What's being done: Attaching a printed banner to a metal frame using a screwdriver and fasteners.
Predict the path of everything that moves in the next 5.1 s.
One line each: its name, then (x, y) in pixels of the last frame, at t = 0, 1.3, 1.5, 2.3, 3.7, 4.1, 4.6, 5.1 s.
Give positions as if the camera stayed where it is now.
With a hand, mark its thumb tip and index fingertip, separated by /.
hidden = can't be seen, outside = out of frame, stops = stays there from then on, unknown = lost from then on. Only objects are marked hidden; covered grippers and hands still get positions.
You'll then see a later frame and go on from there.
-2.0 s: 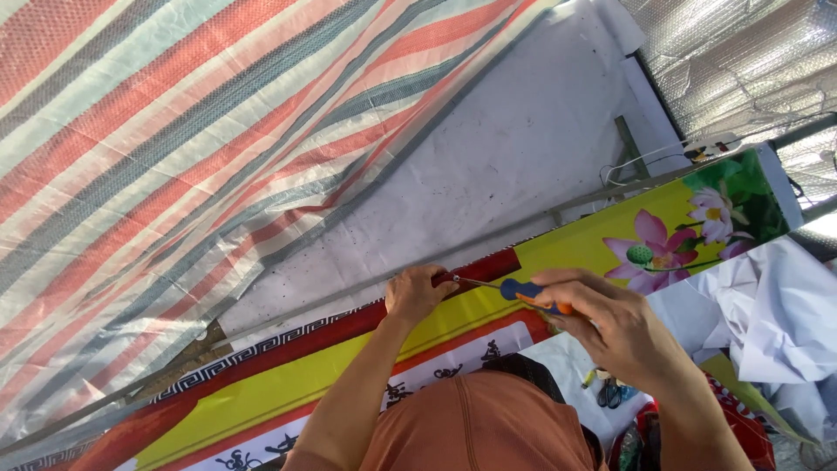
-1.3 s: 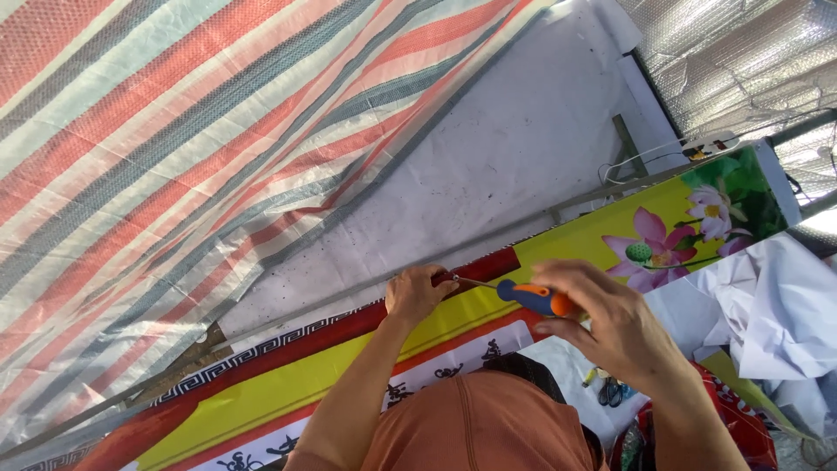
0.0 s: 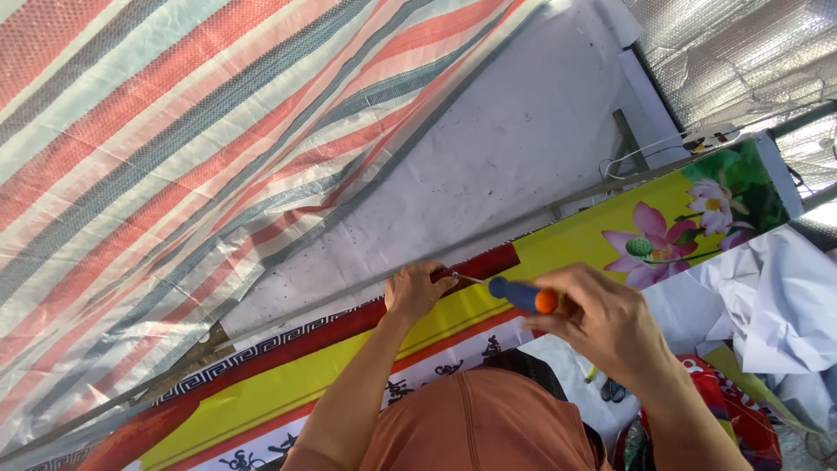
right hand: (530, 323)/(533, 286) (535, 323)/(525, 292) (534, 318)/(532, 282) (528, 304)/(527, 276) (504, 314)/(502, 284) (511, 317)/(497, 292) (512, 305)/(512, 279) (501, 297)/(500, 270)

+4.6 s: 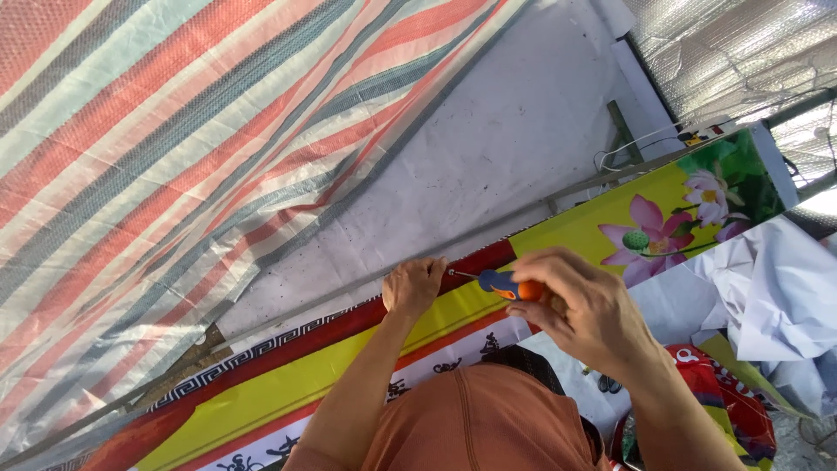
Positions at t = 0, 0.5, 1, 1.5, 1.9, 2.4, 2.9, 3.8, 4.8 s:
blue and orange screwdriver: (498, 283) (498, 283) (491, 287) (519, 284) (495, 264) (480, 272) (707, 322) (772, 295) outside
yellow and red printed banner: (451, 318) (452, 316) (445, 320) (451, 317) (448, 322) (435, 324) (458, 307) (439, 310) (439, 310)
left hand: (445, 262)/(440, 271) (451, 263)/(443, 272) (451, 265)/(443, 271) (449, 264)/(439, 269) (447, 264)/(439, 270) (440, 269)/(433, 274) (449, 264)/(438, 278) (553, 344)/(587, 310) (279, 442)/(303, 423)
right hand: (511, 303)/(510, 277) (499, 296)/(498, 269) (474, 300)/(496, 283) (485, 265)/(496, 281) (466, 283)/(462, 272) (456, 252)/(446, 248) (761, 306)/(754, 294) (796, 280)/(788, 275) outside

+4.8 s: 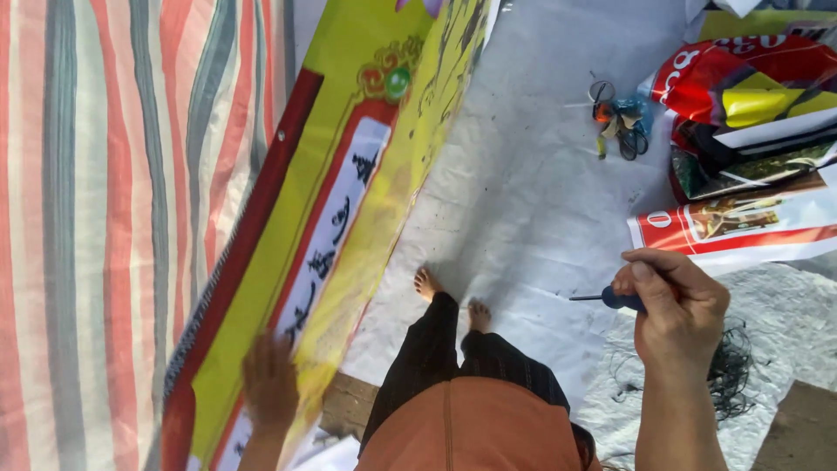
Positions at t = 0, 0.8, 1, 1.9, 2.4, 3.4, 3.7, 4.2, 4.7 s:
blue and orange screwdriver: (617, 297) (534, 408) (439, 458) (236, 445) (157, 441) (154, 445) (150, 458) outside outside
yellow and red printed banner: (333, 209) (333, 209) (333, 209) (310, 303) (335, 333) (342, 333) (337, 344) (341, 337) (335, 324)
left hand: (285, 364)/(282, 336) outside outside outside outside outside outside outside outside
right hand: (638, 264)/(630, 258) (530, 373)/(522, 367) (427, 422)/(418, 421) outside outside/(158, 462) (145, 470)/(156, 468) outside outside outside

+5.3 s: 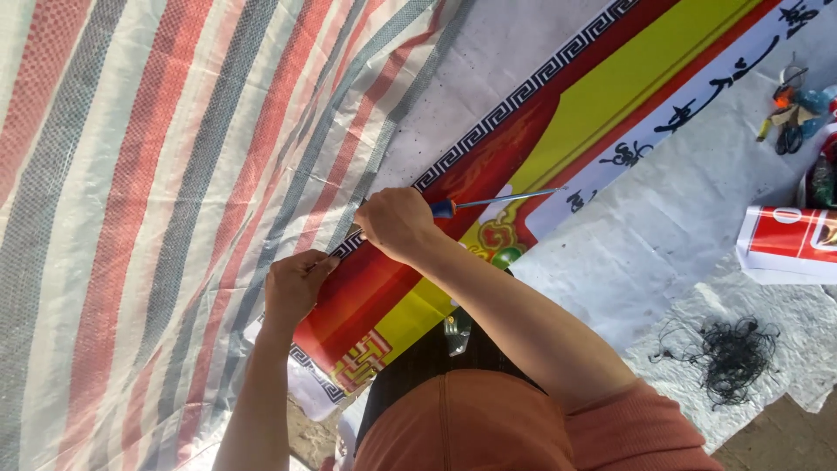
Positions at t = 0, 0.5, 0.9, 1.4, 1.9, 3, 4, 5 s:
blue and orange screwdriver: (456, 205) (533, 188) (519, 178) (540, 161) (520, 177) stops
yellow and red printed banner: (549, 164) (549, 154) (543, 153) (561, 149) (584, 128) (548, 153) (562, 144) (545, 152)
left hand: (337, 260)/(336, 264) (339, 261)/(337, 266) (339, 258)/(340, 262) (343, 255)/(347, 263) (345, 257)/(348, 264) (344, 259)/(350, 263) (335, 259)/(345, 265) (322, 267)/(324, 265)
right hand: (371, 228)/(376, 228) (420, 195)/(427, 181) (416, 186)/(426, 177) (441, 230)/(435, 197) (459, 159)/(462, 154) (542, 162)/(552, 129) (519, 88)/(529, 84) (358, 275)/(359, 267)

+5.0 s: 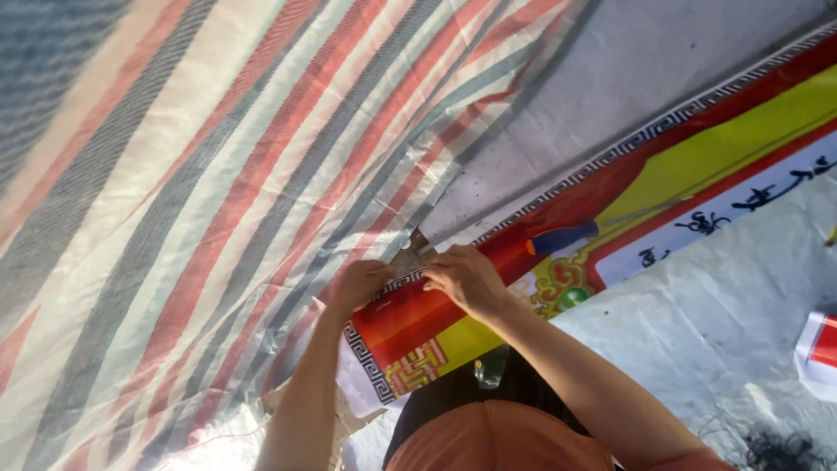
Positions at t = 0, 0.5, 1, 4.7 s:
left hand: (396, 274)/(394, 275) (363, 299)/(358, 314) (365, 319)/(369, 309) unknown
right hand: (427, 287)/(430, 281) (426, 284)/(434, 275) (426, 279)/(432, 277) (624, 342)/(626, 337)

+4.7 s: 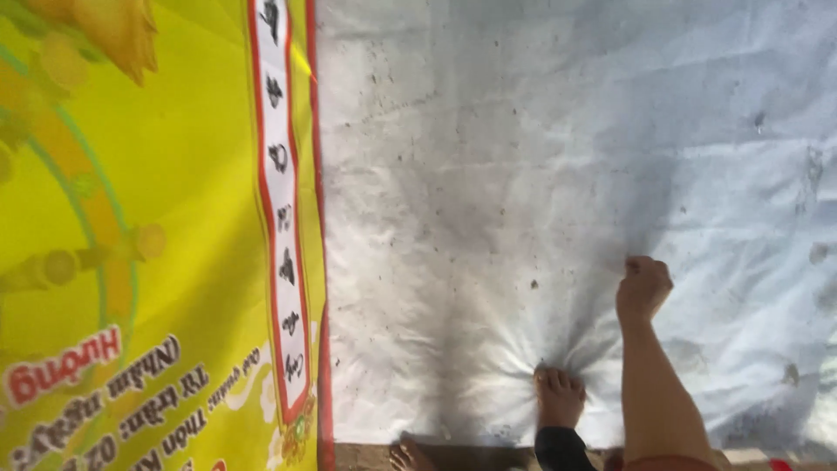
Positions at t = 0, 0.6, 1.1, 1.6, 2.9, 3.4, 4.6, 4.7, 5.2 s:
right hand: (636, 269)/(630, 258) outside/(541, 457) unknown

